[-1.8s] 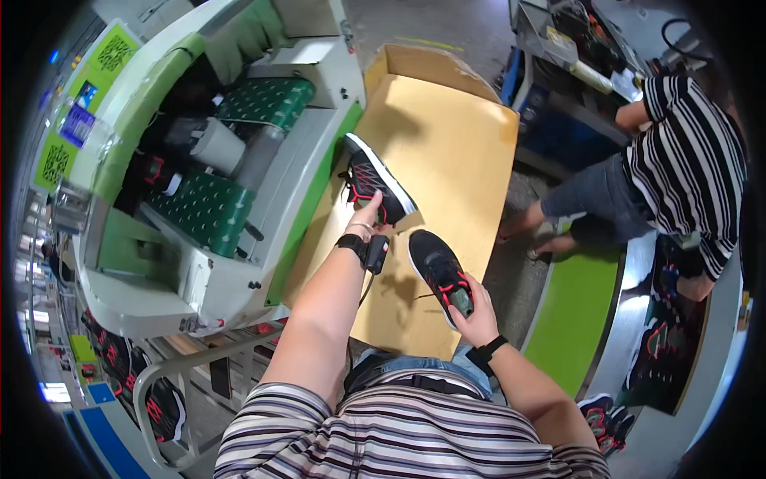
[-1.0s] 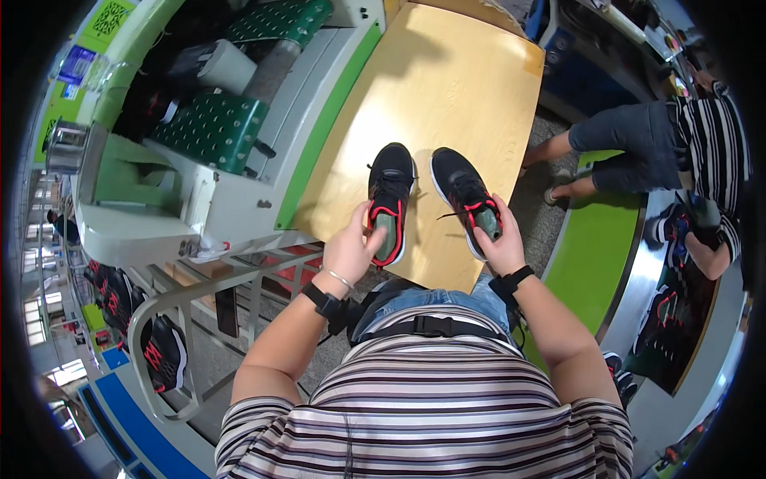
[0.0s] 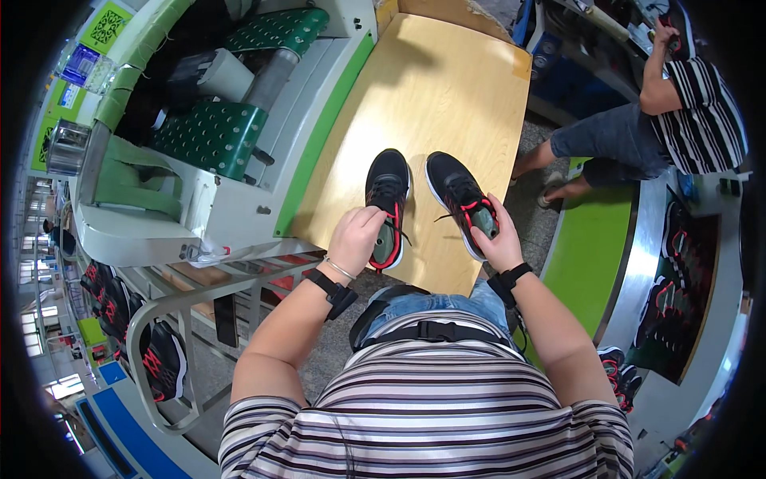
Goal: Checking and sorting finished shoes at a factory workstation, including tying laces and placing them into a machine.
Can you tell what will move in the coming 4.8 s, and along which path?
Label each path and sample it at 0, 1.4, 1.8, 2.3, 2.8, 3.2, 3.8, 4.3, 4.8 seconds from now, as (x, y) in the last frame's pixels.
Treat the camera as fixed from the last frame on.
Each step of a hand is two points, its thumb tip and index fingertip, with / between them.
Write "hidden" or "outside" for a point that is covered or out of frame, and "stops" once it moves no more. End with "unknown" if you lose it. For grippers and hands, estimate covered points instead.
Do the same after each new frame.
black sneaker with red trim: (387, 206) (376, 212) (355, 208) (362, 218) (387, 233) (383, 238) (378, 250) (391, 251) (395, 248)
left hand: (380, 224)/(383, 215) (370, 185)/(367, 193) (335, 185)/(331, 192) (358, 192)/(359, 205) (380, 203)/(388, 217) (369, 203)/(376, 220) (342, 202)/(353, 205) (360, 224)/(358, 230) (362, 222)/(359, 229)
right hand: (475, 230)/(491, 195) (472, 230)/(487, 196) (475, 229)/(491, 196) (420, 222)/(424, 191) (394, 208)/(404, 196) (394, 209)/(402, 199) (409, 229)/(412, 208) (415, 256)/(413, 207) (418, 249)/(417, 195)

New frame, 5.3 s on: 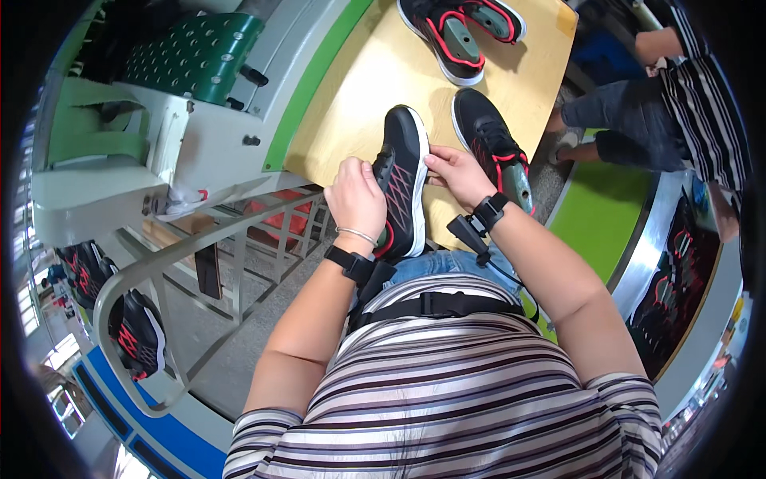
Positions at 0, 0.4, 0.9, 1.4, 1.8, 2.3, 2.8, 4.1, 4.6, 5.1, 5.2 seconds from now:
black sneaker with red trim: (402, 182) (405, 179) (417, 175) (437, 180) (440, 178) (438, 176) (441, 177) (431, 177) (322, 118) (194, 9) (185, 16)
black sneaker with red trim: (492, 146) (492, 146) (492, 146) (492, 146) (492, 146) (492, 146) (492, 146) (492, 146) (498, 152) outside outside
left hand: (369, 163)/(365, 170) (386, 170)/(383, 162) (398, 153)/(394, 156) (386, 154)/(398, 170) (422, 174)/(429, 161) (412, 159)/(421, 147) (436, 192)/(435, 186) (451, 226)/(410, 161) (303, 187)/(292, 120) (198, 14)/(144, 47) (186, 9)/(139, 50)
right hand: (426, 158)/(417, 151) (429, 158)/(420, 164) (439, 155)/(435, 151) (434, 176)/(432, 150) (485, 168)/(490, 171) (481, 202)/(482, 200) (454, 186)/(452, 178) (469, 196)/(479, 171) (518, 189)/(516, 164) outside outside

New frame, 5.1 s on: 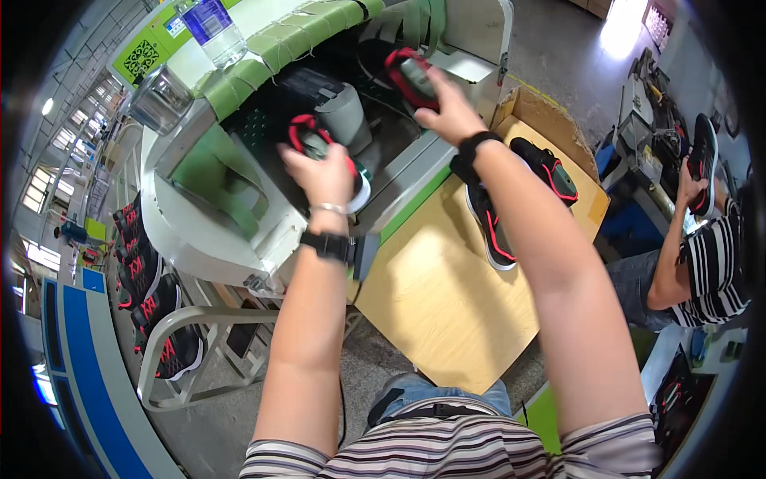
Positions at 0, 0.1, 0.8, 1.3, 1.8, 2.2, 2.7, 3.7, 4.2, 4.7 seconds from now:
black sneaker with red trim: (326, 153) (314, 148) (302, 145) stops
black sneaker with red trim: (401, 74) (395, 81) (380, 82) (380, 82) (380, 82) hidden hidden hidden hidden hidden
black sneaker with red trim: (491, 225) (491, 225) (479, 230) (435, 277) (438, 286) (454, 305) (450, 308) (450, 308) (438, 306) (442, 301)
black sneaker with red trim: (521, 200) (521, 200) (521, 200) (497, 200) (484, 331) (479, 347) (477, 347) (424, 368) (379, 313) (376, 313)
left hand: (323, 150)/(271, 144) (313, 135)/(263, 139) (439, 300)/(419, 271) (452, 293)/(408, 270) (444, 301)/(414, 266) (440, 318)/(422, 283) (437, 337)/(440, 317) (404, 374)/(411, 314) (392, 338)/(381, 304) (395, 344)/(364, 307)
right hand: (419, 105)/(441, 61) (418, 111)/(429, 71) (474, 265)/(494, 230) (497, 248)/(508, 201) (479, 371)/(498, 342) (495, 322)/(485, 311) (479, 362)/(484, 357) (475, 261)/(468, 240) (447, 322)/(446, 317) (447, 331)/(459, 309)

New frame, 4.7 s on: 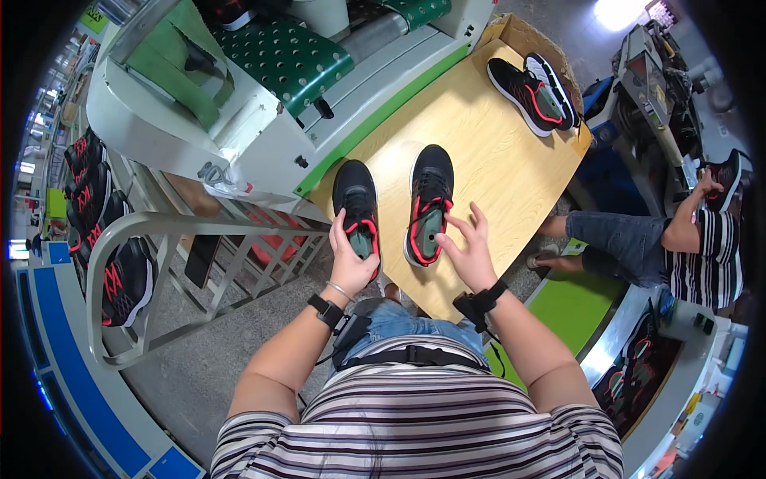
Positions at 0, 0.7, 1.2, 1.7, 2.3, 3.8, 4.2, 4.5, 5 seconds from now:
black sneaker with red trim: (429, 204) (452, 11) outside outside outside outside outside outside hidden
black sneaker with red trim: (356, 213) (306, 42) outside stops
black sneaker with red trim: (524, 96) (524, 96) (524, 96) (512, 87) (392, 221) (388, 220) (394, 217) (397, 216) (401, 209)
black sneaker with red trim: (553, 89) (553, 89) (553, 89) (553, 89) (553, 89) (533, 143) (495, 233) (497, 230) (503, 220)
black sneaker with red trim: hidden hidden (549, 116) (549, 116) (554, 121) (441, 188) stops
left hand: (374, 252)/(340, 209) (326, 65)/(269, 37) (385, 183)/(363, 144) (382, 237)/(363, 204) (365, 229)/(350, 199) (379, 198)/(367, 183) (387, 187)/(372, 176) (393, 185)/(370, 164) (517, 249)/(519, 264)
right hand: (434, 237)/(447, 214) (470, 31)/(487, 1) (402, 146)/(401, 107) (509, 106)/(523, 106) (539, 147)/(572, 147) (534, 179)/(550, 162) (470, 303)/(482, 275) (518, 250)/(527, 223) (518, 272)/(509, 279)

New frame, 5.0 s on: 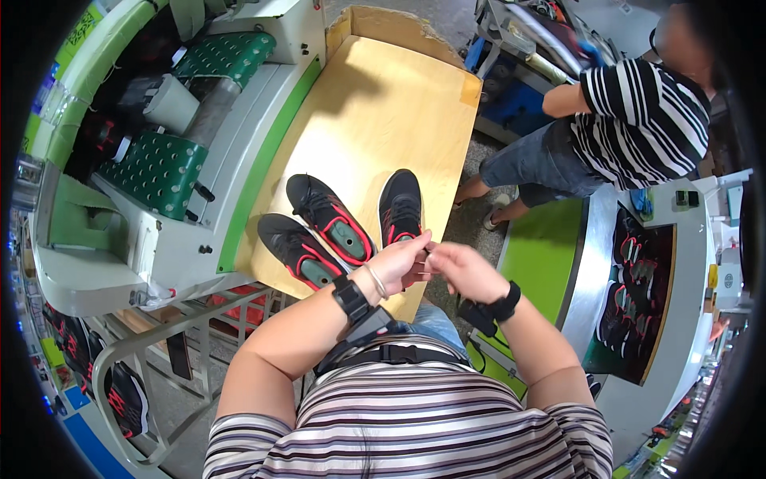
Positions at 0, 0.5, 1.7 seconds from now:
left hand: (427, 237)/(437, 249) (400, 209)/(414, 204) (408, 236)/(409, 238)
right hand: (431, 260)/(428, 269) (423, 209)/(417, 208) (418, 239)/(421, 233)

